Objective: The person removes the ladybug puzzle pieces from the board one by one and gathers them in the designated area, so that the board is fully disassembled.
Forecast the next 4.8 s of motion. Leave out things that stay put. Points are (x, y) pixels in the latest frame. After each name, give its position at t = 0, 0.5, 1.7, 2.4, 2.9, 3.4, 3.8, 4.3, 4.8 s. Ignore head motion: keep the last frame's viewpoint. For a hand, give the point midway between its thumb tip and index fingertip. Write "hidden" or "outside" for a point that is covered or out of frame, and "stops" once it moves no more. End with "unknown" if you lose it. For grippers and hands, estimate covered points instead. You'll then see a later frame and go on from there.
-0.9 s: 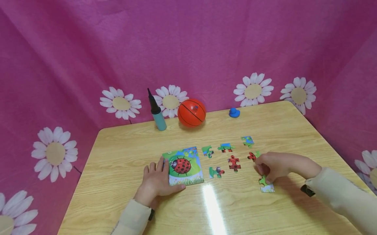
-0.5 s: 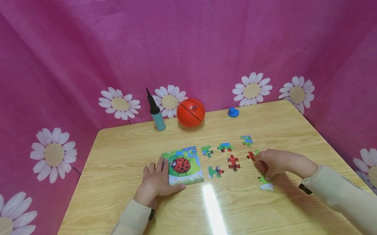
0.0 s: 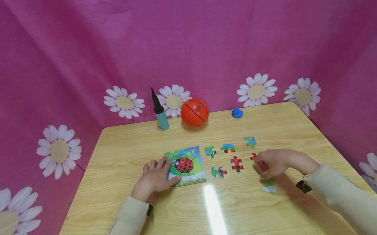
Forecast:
puzzle edge piece with grass and ladybug legs: (187, 179) (187, 179) (187, 180) (191, 174) (225, 179) (245, 188) (245, 189) (245, 188) hidden
right hand: (261, 173) (222, 160) (185, 175) (192, 167) (224, 172) (242, 181) (243, 181) (226, 173) (191, 168)

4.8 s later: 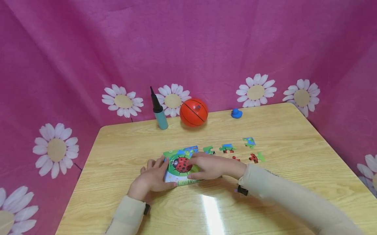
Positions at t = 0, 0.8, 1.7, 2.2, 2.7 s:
green and white puzzle corner piece with grass: (171, 179) (171, 179) (169, 178) (172, 176) (201, 187)
right hand: (190, 168) (172, 173) (175, 175) (177, 169) (201, 179)

